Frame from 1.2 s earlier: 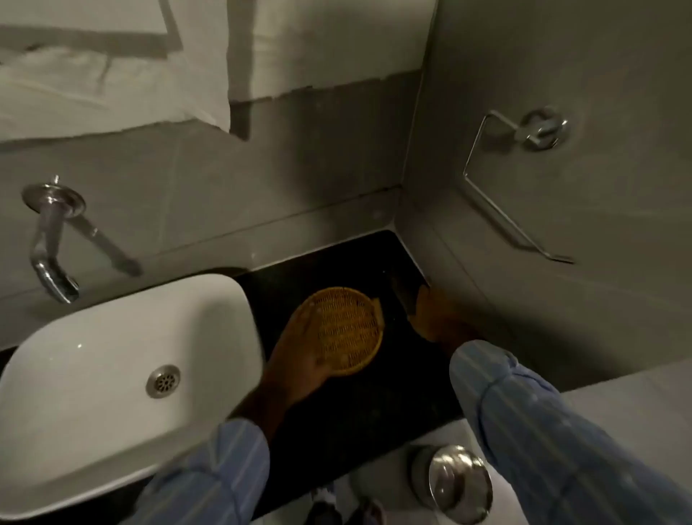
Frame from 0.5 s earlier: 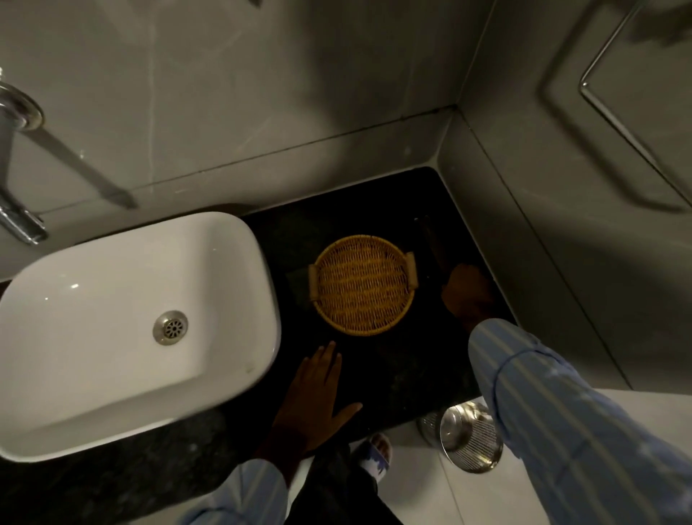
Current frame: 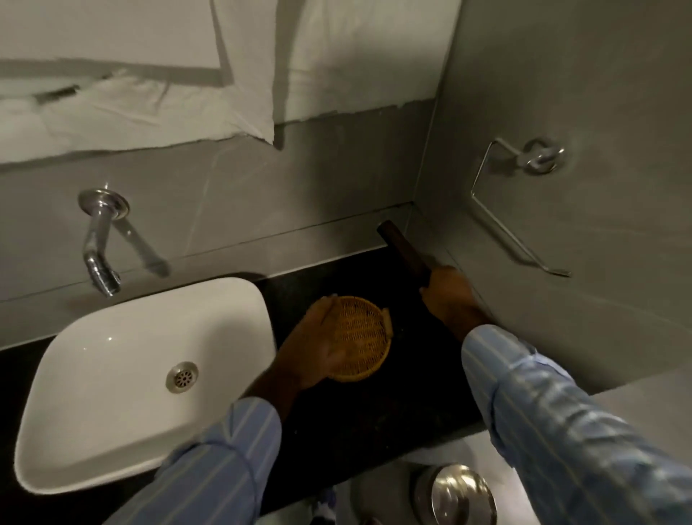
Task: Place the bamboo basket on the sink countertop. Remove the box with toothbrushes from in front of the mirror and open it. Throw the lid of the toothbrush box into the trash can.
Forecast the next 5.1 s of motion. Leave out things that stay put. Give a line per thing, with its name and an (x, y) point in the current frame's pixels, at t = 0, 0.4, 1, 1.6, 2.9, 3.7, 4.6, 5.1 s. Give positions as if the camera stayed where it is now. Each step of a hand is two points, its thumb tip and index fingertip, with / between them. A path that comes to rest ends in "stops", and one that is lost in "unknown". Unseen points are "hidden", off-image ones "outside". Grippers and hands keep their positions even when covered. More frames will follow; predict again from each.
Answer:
long dark brown box: (409, 255) (401, 200) (418, 124) (409, 140) (413, 48) (418, 77) (440, 186) (477, 345)
white toothbrush: hidden hidden hidden hidden hidden hidden (363, 198) (433, 339)
small red and blue toothpaste tube: hidden hidden hidden hidden (358, 165) (360, 177) (365, 225) (432, 360)
left hand: (358, 344)/(339, 300) (350, 166)/(339, 159) (373, 73)/(383, 76) (388, 92)/(381, 101) (360, 137)/(373, 137) (370, 165)/(370, 170) (369, 220)/(368, 233) (434, 361)/(431, 368)
right hand: (423, 287)/(434, 282) (430, 239)/(440, 222) (470, 168)/(475, 144) (460, 168)/(469, 139) (410, 51)/(417, 52) (412, 79)/(419, 87) (453, 198)/(448, 207) (496, 380)/(490, 386)

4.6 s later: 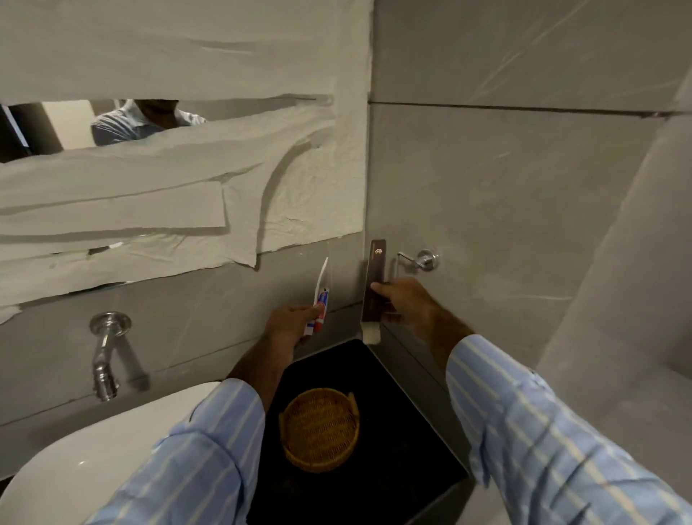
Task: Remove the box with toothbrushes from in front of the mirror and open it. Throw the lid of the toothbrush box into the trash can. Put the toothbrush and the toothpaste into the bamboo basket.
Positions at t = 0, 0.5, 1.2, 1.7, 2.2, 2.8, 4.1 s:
long dark brown box: (374, 284) (431, 412) outside outside outside outside hidden
white toothbrush: (318, 292) (384, 395) outside outside (428, 471) (385, 402) (323, 406)
small red and blue toothpaste tube: (321, 310) (386, 413) outside outside (454, 484) (364, 394) (305, 405)
left hand: (323, 306)/(324, 316) (387, 412)/(387, 422) outside outside (452, 481)/(446, 483) (359, 392)/(353, 383) (301, 393)/(299, 391)
right hand: (373, 286)/(372, 292) (432, 416)/(430, 423) outside outside (465, 484)/(459, 480) (388, 400)/(385, 403) (323, 406)/(326, 409)

